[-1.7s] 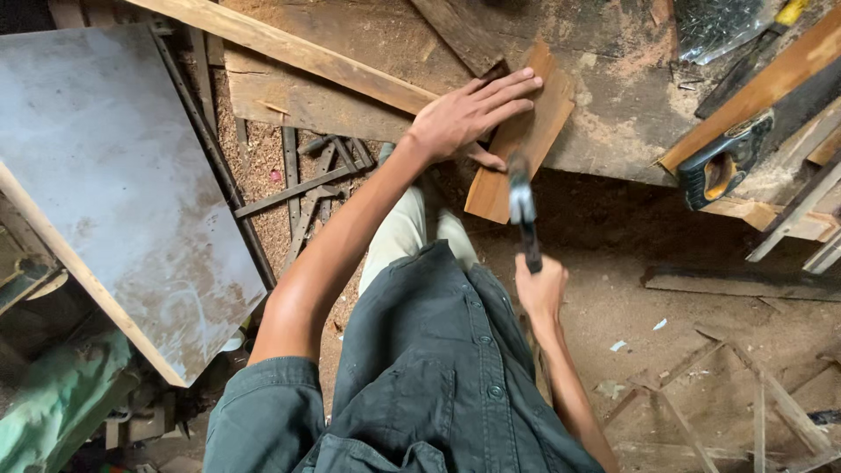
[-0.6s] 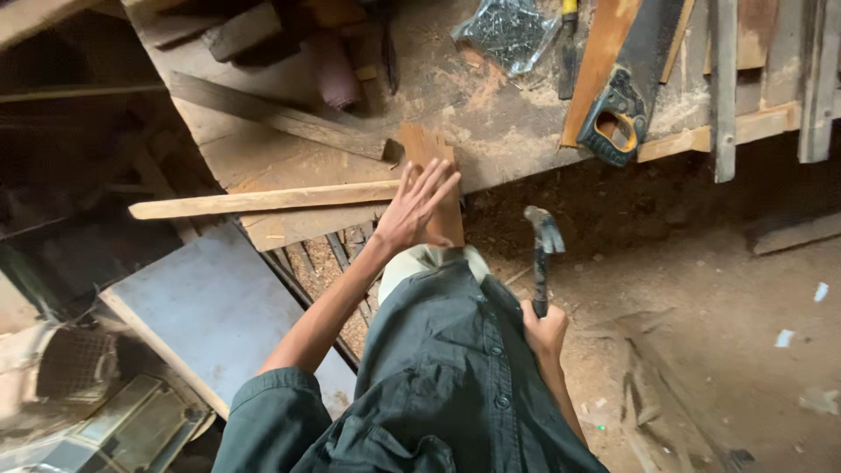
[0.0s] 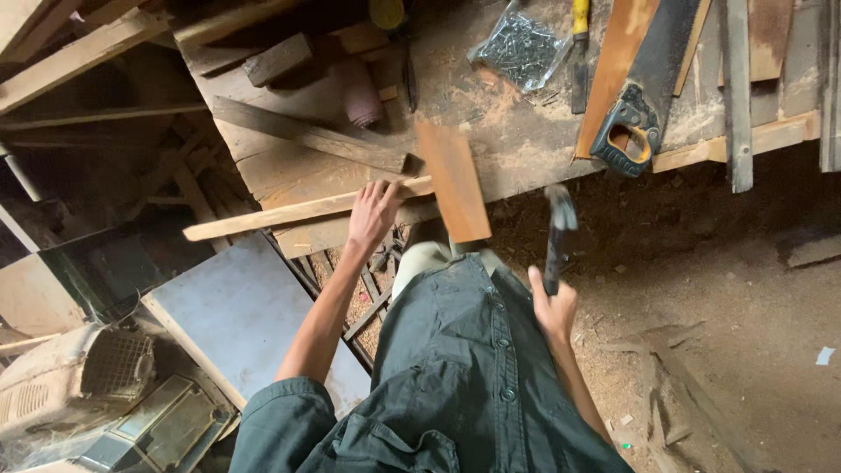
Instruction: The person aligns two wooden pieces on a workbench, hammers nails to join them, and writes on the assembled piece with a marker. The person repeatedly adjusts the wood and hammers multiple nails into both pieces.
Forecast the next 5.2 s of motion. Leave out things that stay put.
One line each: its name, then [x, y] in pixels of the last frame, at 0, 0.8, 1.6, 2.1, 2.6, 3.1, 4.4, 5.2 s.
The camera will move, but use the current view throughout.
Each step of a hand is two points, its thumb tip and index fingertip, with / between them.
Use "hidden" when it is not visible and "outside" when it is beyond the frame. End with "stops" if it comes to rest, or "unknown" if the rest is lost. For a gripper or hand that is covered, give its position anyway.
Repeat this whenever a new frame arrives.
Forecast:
claw hammer with black handle: [556, 236] [499, 164] [502, 167] [498, 167] [550, 193] [526, 173] [508, 144] [546, 165]
long narrow wooden stick: [315, 209] [319, 205] [322, 210] [321, 203] [320, 198] [337, 200] [368, 213] [360, 227]
short flat wooden board: [453, 181] [462, 168] [469, 170] [467, 168] [461, 164] [469, 142] [437, 114] [469, 137]
left hand: [399, 201]/[396, 178] [399, 194]/[405, 172] [393, 191]/[408, 171] [399, 188]/[407, 167] [401, 185]/[401, 166] [410, 176]/[407, 149] [388, 164]/[405, 200] [425, 182]/[421, 181]
right hand: [533, 270]/[534, 286] [486, 204]/[496, 209] [487, 203]/[495, 210] [484, 202]/[492, 210] [531, 220]/[534, 230] [516, 204]/[525, 213] [501, 181]/[516, 196] [528, 199]/[538, 207]

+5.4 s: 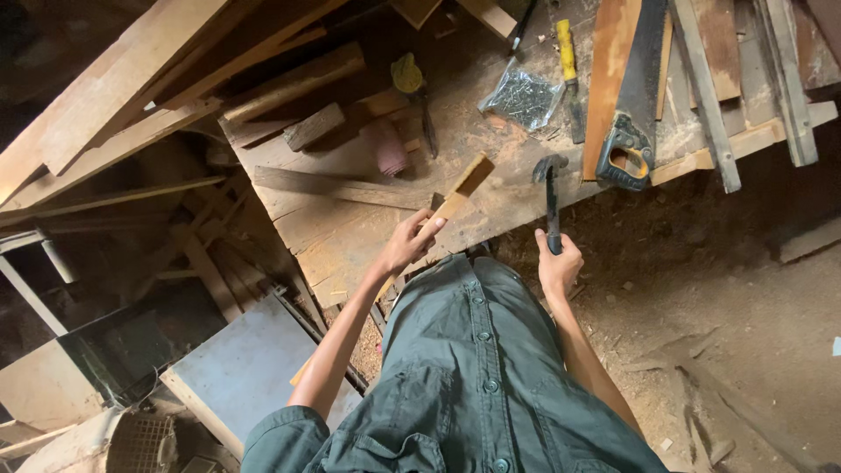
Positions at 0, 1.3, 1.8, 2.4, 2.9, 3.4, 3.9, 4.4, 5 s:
claw hammer with black handle: [552, 200] [563, 204] [553, 191] [585, 188] [588, 190] [566, 198] [553, 218] [551, 217] [553, 210]
long narrow wooden stick: [397, 267] [369, 260] [363, 255] [349, 242] stops
short flat wooden board: [473, 176] [500, 199] [490, 206] [469, 177] stops
small metal nail: hidden hidden hidden hidden hidden [457, 179] [472, 175] [466, 168] [469, 165]
left hand: [442, 222]/[441, 227] [447, 226]/[448, 206] [464, 222]/[456, 208] [503, 149]/[503, 138] [506, 143]/[507, 136] [459, 183]/[459, 180] [473, 180]/[469, 175] [467, 173]/[464, 166] [468, 172]/[464, 164]
right hand: [540, 232]/[549, 245] [555, 236]/[565, 241] [555, 219]/[569, 223] [589, 216]/[597, 218] [593, 218]/[598, 219] [562, 231]/[570, 241] [549, 247]/[559, 259] [552, 246]/[560, 261] [541, 246]/[552, 263]

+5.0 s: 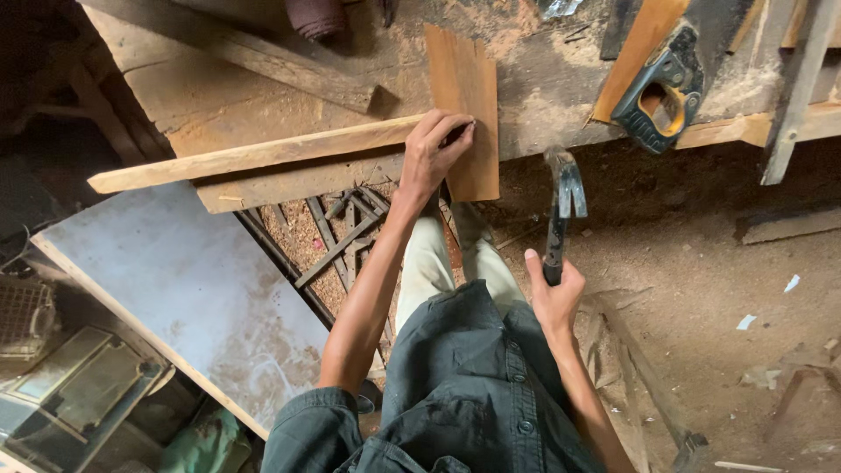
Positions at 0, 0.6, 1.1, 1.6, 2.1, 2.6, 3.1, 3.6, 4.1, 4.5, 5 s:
claw hammer with black handle: [561, 212] [535, 199] [523, 183] [513, 179] [523, 175] [525, 177] [538, 183] [538, 199] [531, 189] [523, 180] [538, 169]
left hand: [469, 132]/[467, 119] [467, 126]/[466, 116] [468, 129]/[469, 115] [467, 127]/[468, 113] [468, 126]/[468, 112] [469, 127]/[467, 113] [468, 127]/[467, 113] [483, 142]/[482, 89] [477, 129]/[494, 89] stops
right hand: [531, 254]/[537, 278] [513, 246]/[517, 262] [509, 236]/[517, 257] [503, 224]/[513, 242] [509, 224]/[515, 241] [511, 225]/[518, 242] [520, 233]/[525, 246] [519, 245]/[524, 260] [514, 240]/[520, 257] [504, 228]/[513, 243] [509, 231]/[514, 249]

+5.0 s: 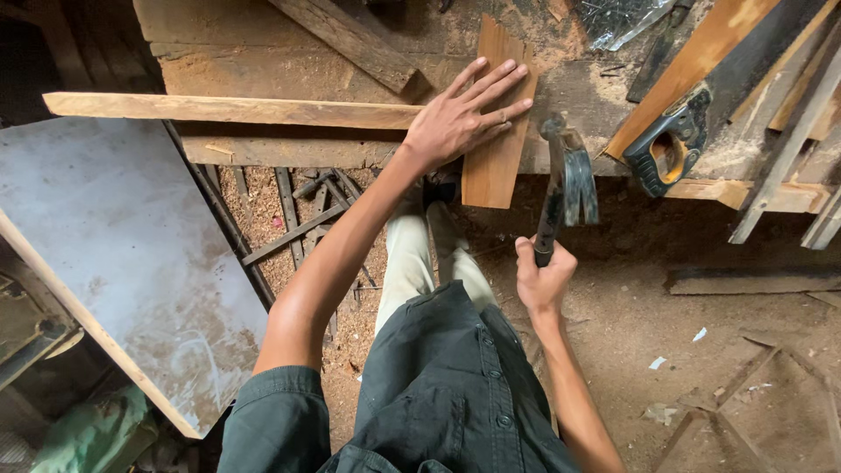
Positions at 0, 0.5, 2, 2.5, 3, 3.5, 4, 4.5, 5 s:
claw hammer with black handle: [560, 188] [561, 199] [610, 224] [624, 237] [602, 245] [631, 230] [626, 215] [563, 204] [558, 185]
long narrow wooden stick: [267, 112] [262, 115] [253, 120] [254, 121] [265, 127] [265, 125] [263, 125] [258, 124] [243, 118]
short flat wooden board: [499, 113] [496, 120] [490, 116] [491, 114] [492, 118] [491, 118] [490, 115] [487, 114] [479, 105]
left hand: [505, 137]/[537, 101] [509, 143]/[532, 94] [485, 148]/[511, 86] [485, 150]/[510, 87] [483, 158]/[509, 85] [477, 170]/[508, 84] stops
right hand: [522, 242]/[522, 260] [523, 260]/[523, 271] [519, 241]/[524, 264] [521, 258]/[526, 282] [509, 271]/[516, 289] [526, 261]/[531, 278] [534, 250]/[540, 268] [505, 252]/[511, 273] [504, 249]/[513, 260]

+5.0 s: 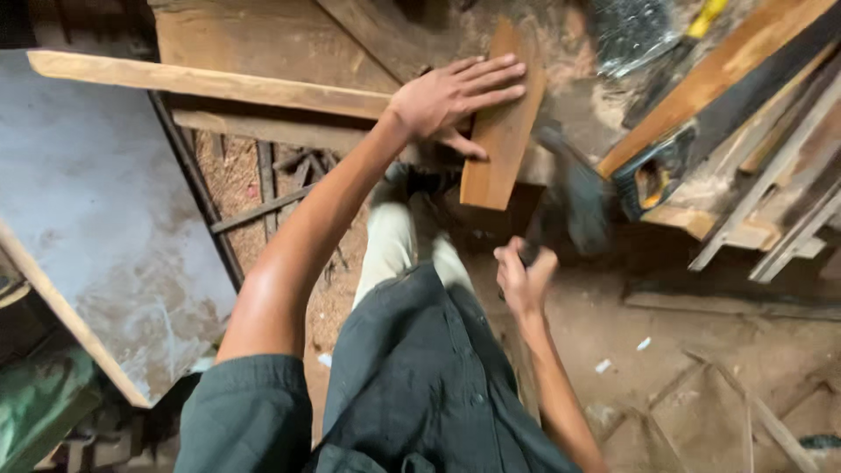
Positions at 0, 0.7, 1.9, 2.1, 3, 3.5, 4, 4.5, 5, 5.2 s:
claw hammer with black handle: [562, 204] [618, 264] [571, 65] [575, 77] stops
long narrow wooden stick: [256, 91] [267, 94] [287, 132] [284, 133] [297, 112] [430, 100] [436, 134] [405, 138] [346, 125] [331, 124]
short flat wooden board: [502, 116] [507, 125] [490, 151] [485, 145] [509, 120] [645, 31] [622, 128] [626, 131] [543, 154] [518, 151]
left hand: [484, 175]/[529, 95] [486, 177]/[529, 98] [485, 189]/[519, 125] [488, 185]/[520, 125] [378, 149]/[369, 127] [468, 154]/[445, 176] [472, 223]/[458, 191] [467, 223]/[450, 201] [404, 186]/[403, 163] [383, 177]/[389, 154]
right hand: [505, 259]/[513, 271] [516, 255]/[518, 276] [577, 136]/[601, 127] [530, 171]/[549, 170] [558, 170]/[581, 163] [517, 205]/[498, 192] [556, 198]/[533, 180] [542, 200]/[523, 183] [471, 163]/[455, 174] [449, 153]/[436, 177]

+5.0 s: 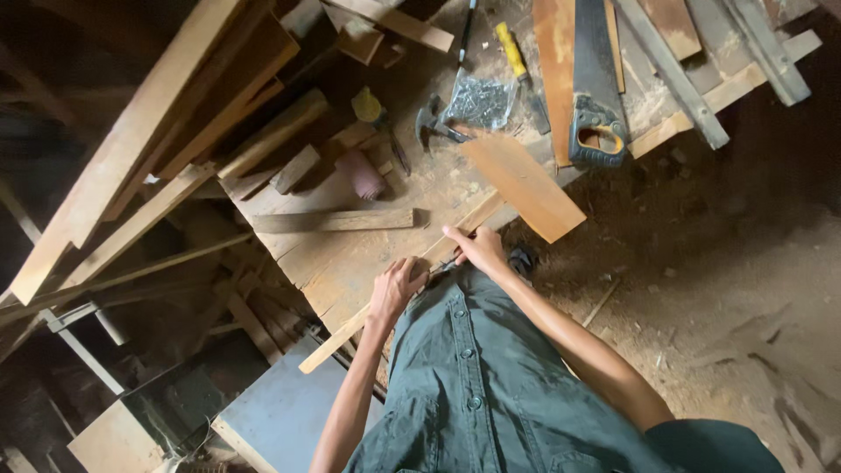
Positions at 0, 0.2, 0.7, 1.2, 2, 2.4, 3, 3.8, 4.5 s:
long narrow wooden stick: [407, 276] [403, 283] [404, 284] [400, 286] [392, 262] [395, 275] [395, 275] [407, 274] [414, 280]
short flat wooden board: [523, 185] [512, 198] [497, 198] [487, 189] [474, 176] [490, 180] [490, 180] [494, 185] [488, 181]
black marker with pale cap: [467, 32] [467, 32] [467, 32] [467, 32] [486, 11] [482, 182] [449, 234] [491, 277] [515, 233]
left hand: [426, 276]/[417, 265] [419, 282]/[413, 267] [409, 283]/[404, 269] [416, 271]/[403, 251] [438, 192]/[432, 190] [452, 175]/[464, 169] [424, 208]/[442, 213] [410, 281]/[399, 266] [436, 214]/[421, 209]
right hand: [447, 232]/[455, 246] [439, 238]/[454, 257] [430, 243]/[443, 254] [460, 218]/[467, 228] [483, 1]/[487, 12] [484, 181]/[477, 193] [450, 239]/[449, 230] [476, 260]/[487, 258] [490, 208]/[496, 219]

